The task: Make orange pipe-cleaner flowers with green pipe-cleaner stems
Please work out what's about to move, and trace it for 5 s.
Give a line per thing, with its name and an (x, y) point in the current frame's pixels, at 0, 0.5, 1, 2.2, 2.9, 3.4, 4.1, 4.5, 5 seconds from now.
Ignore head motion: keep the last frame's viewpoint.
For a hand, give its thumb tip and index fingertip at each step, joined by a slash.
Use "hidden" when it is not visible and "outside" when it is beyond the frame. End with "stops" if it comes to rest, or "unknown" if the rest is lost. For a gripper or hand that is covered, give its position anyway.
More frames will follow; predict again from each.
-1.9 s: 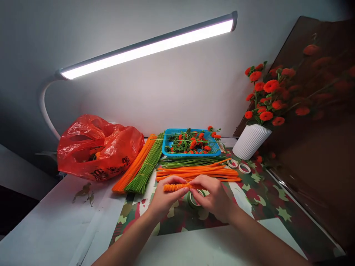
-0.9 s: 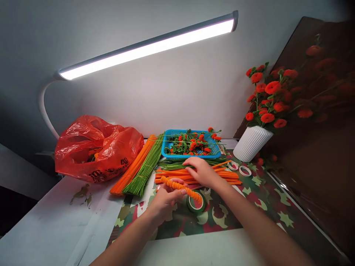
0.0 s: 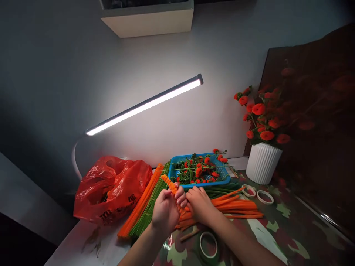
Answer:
coiled orange pipe cleaner: (175, 192) (178, 170) (170, 167) (173, 168) (174, 170) (182, 174) (181, 174) (181, 174) (183, 176)
green pipe-cleaner stem: hidden hidden (201, 171) (204, 173) (205, 175) (207, 179) (207, 177) stops
left hand: (176, 188)/(177, 189) (175, 164)/(181, 162) (168, 165)/(173, 161) (180, 165)/(180, 163) (184, 168)/(182, 163) (193, 174)/(190, 168) (191, 174)/(190, 168) (191, 173)/(188, 167) (192, 174)/(191, 172)
right hand: (188, 203)/(188, 203) (193, 188)/(190, 193) (207, 173)/(202, 173) (208, 175)/(203, 176) (208, 176)/(205, 180) (207, 178)/(203, 183) (210, 176)/(208, 180) (209, 177)/(207, 178) (212, 175)/(211, 179)

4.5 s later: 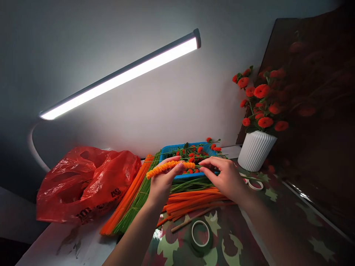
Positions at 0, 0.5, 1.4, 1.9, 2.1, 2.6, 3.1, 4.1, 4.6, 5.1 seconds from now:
coiled orange pipe cleaner: (171, 165) (173, 167) (181, 162) (182, 164) (179, 164) (164, 174) stops
green pipe-cleaner stem: (200, 166) (201, 166) (208, 165) (207, 166) (205, 169) (179, 200) (183, 201) (186, 211) (185, 217) (188, 212)
left hand: (182, 164)/(179, 157) (183, 165)/(182, 162) (177, 161)/(175, 158) (178, 163)/(177, 161) (170, 156)/(176, 156) (150, 157)/(158, 164) (156, 156)/(161, 170) (152, 154)/(161, 167) (153, 153)/(163, 166) (156, 156)/(165, 167)
right hand: (201, 167)/(199, 168) (206, 165)/(204, 170) (207, 163)/(207, 168) (207, 165)/(207, 171) (203, 168)/(202, 173) (175, 198)/(177, 207) (173, 194)/(179, 204) (171, 195)/(176, 205) (172, 200)/(172, 209) (174, 193)/(177, 204)

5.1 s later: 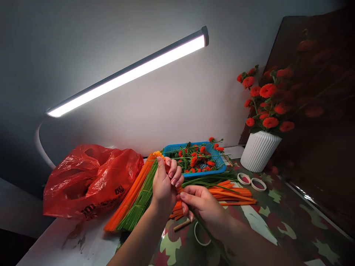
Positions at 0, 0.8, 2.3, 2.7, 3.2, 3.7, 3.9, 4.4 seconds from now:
coiled orange pipe cleaner: (169, 173) (168, 172) (159, 168) (168, 173) (157, 168) (170, 174) (167, 173) (179, 162)
green pipe-cleaner stem: (192, 211) (188, 205) (180, 193) (187, 198) (178, 191) (187, 197) (184, 194) (200, 159)
left hand: (160, 155)/(169, 166) (156, 156)/(166, 167) (149, 155)/(160, 165) (157, 157)/(168, 169) (145, 154)/(156, 164) (159, 157)/(169, 170) (157, 155)/(167, 167) (173, 157)/(170, 155)
right hand: (178, 192)/(180, 202) (178, 191)/(182, 204) (183, 196)/(185, 207) (180, 193)/(187, 207) (181, 197)/(185, 208) (180, 196)/(187, 207) (182, 192)/(184, 197) (218, 157)/(213, 155)

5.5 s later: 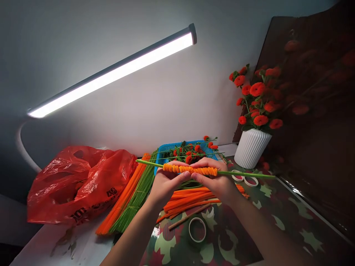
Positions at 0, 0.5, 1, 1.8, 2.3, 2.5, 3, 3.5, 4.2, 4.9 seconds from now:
coiled orange pipe cleaner: (190, 170) (191, 173) (189, 168) (192, 175) (190, 174) (190, 174) (183, 160) (190, 181) stops
green pipe-cleaner stem: (205, 171) (212, 178) (193, 168) (197, 173) (194, 173) (195, 174) (197, 158) (205, 161) (195, 164) (198, 165)
left hand: (191, 172)/(189, 168) (192, 173)/(190, 170) (189, 172)/(186, 168) (192, 180)/(191, 176) (191, 176)/(188, 177) (191, 177)/(188, 177) (177, 162)/(176, 160) (187, 171)/(188, 176) (186, 166)/(188, 162) (187, 169)/(192, 169)
right hand: (190, 174)/(190, 170) (194, 175)/(192, 175) (190, 174)/(190, 165) (193, 176)/(194, 174) (191, 177)/(191, 174) (190, 178)/(190, 176) (213, 155)/(212, 154) (203, 159)/(203, 154) (208, 166)/(203, 167) (211, 165)/(205, 169)

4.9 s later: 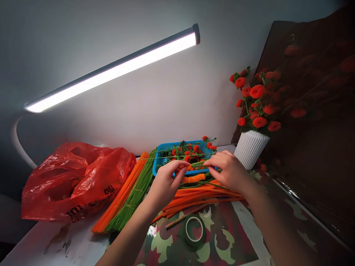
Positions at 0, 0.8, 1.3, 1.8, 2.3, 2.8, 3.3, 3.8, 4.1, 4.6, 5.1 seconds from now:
coiled orange pipe cleaner: (187, 179) (186, 176) (192, 174) (188, 166) (188, 166) (189, 168) (192, 167) (189, 164) (193, 164) (191, 166) (189, 171)
left hand: (186, 168)/(190, 169) (189, 170)/(188, 159) (190, 173)/(193, 170) (185, 165)/(183, 157) (184, 165)/(183, 158) (187, 168)/(185, 160) (188, 170)/(187, 166) (185, 166)/(183, 157) (188, 169)/(190, 163) (188, 169)/(190, 158) (191, 169)/(191, 166)
right hand: (210, 165)/(204, 169) (203, 167)/(199, 170) (205, 163)/(201, 168) (202, 162)/(201, 166) (201, 162)/(200, 166) (201, 165)/(199, 168) (206, 163)/(203, 167) (200, 161)/(199, 159) (206, 158)/(200, 160) (202, 159)/(200, 158) (200, 167)/(192, 170)

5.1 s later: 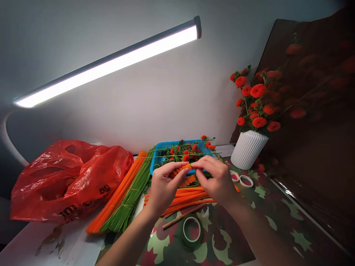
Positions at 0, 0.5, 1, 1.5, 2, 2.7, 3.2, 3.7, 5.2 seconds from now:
coiled orange pipe cleaner: (187, 171) (190, 172) (188, 162) (191, 162) (189, 163) (192, 165) (191, 168) (192, 170) (189, 160)
green pipe-cleaner stem: (192, 167) (197, 164) (200, 161) hidden hidden hidden hidden hidden hidden
left hand: (189, 169)/(189, 166) (190, 174)/(194, 168) (184, 165)/(180, 156) (183, 168)/(184, 160) (184, 166)/(183, 161) (187, 170)/(187, 164) (188, 168)/(188, 163) (189, 171)/(190, 166) (181, 165)/(182, 159)
right hand: (199, 167)/(190, 169) (194, 167)/(193, 171) (200, 158)/(200, 161) (205, 158)/(200, 160) (205, 160)/(202, 161) (206, 159)/(200, 163) (202, 161)/(199, 165) (202, 161)/(198, 166) (204, 160)/(200, 163)

